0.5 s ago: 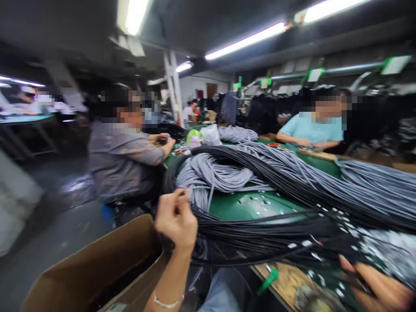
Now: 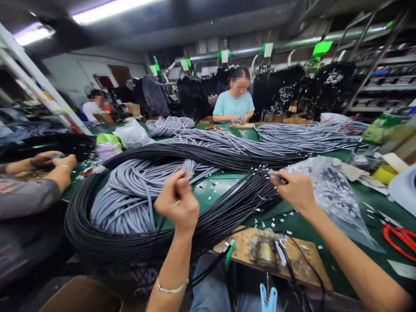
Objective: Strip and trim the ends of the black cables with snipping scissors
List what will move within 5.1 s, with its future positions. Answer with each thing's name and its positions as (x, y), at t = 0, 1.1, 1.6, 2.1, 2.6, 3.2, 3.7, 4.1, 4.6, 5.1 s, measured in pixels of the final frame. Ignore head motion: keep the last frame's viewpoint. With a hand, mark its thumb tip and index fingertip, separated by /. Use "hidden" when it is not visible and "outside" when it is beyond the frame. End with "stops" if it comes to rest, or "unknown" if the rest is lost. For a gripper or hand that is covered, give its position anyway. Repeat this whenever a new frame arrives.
dark snipping scissors: (281, 179) (280, 204) (283, 208) (271, 212) (279, 213) (278, 202) (277, 207) (276, 202) (268, 202) (270, 204)
black cable with exposed wires: (183, 177) (253, 199) (256, 199) (256, 200) (254, 198) stops
left hand: (189, 178)/(199, 174) (251, 196)/(254, 205) (252, 198)/(255, 203) (253, 202)/(254, 205) (250, 198)/(252, 204) (254, 198)/(255, 209) (257, 196)/(251, 211) (254, 195)/(252, 205) (253, 193)/(252, 205) (253, 199)/(252, 203)
right hand: (271, 174)/(279, 185) (261, 199)/(258, 199) (265, 199)/(262, 199) (263, 207)/(261, 199) (262, 205)/(261, 212) (258, 200)/(253, 199) (262, 200)/(258, 204) (265, 197)/(265, 194) (261, 200)/(262, 190) (262, 200)/(261, 192)

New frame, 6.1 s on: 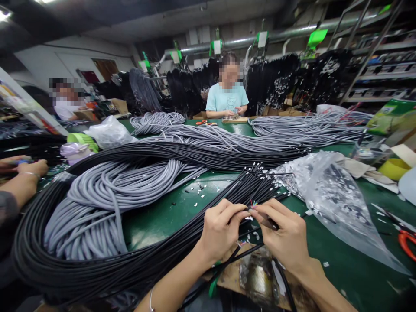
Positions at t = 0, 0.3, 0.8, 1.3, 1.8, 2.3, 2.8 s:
dark snipping scissors: (268, 221) (265, 223) (262, 226) (262, 212) (259, 212) (275, 209) (266, 215)
black cable with exposed wires: (248, 209) (248, 208) (245, 209) (240, 205) (241, 206) stops
left hand: (243, 211)/(248, 211) (241, 213)/(248, 211) (241, 210)/(247, 216) (240, 202)/(243, 214) (243, 205)/(244, 217) (245, 204)/(245, 215) (242, 208)/(241, 213)
right hand: (262, 213)/(252, 214) (259, 215)/(249, 212) (255, 214)/(249, 213) (254, 210)/(256, 199) (254, 209)/(252, 203) (259, 201)/(255, 202) (247, 214)/(246, 203)

